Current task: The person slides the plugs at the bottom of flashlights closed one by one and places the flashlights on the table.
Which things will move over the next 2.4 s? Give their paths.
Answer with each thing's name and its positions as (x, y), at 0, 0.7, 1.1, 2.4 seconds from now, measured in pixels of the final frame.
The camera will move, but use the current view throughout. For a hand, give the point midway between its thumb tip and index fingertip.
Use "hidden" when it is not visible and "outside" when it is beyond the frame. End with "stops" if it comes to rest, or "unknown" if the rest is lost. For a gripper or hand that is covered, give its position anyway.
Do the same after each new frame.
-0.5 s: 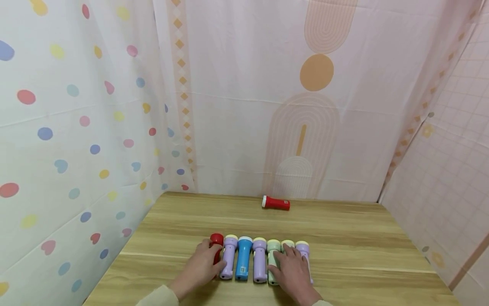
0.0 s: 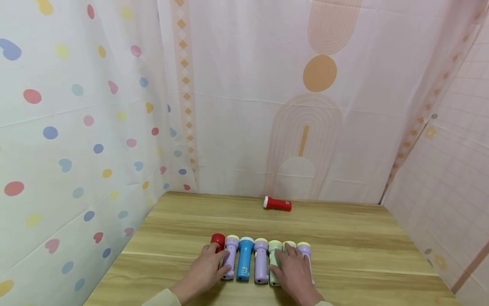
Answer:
right hand: (261, 257) (271, 223) (274, 213) (271, 205)

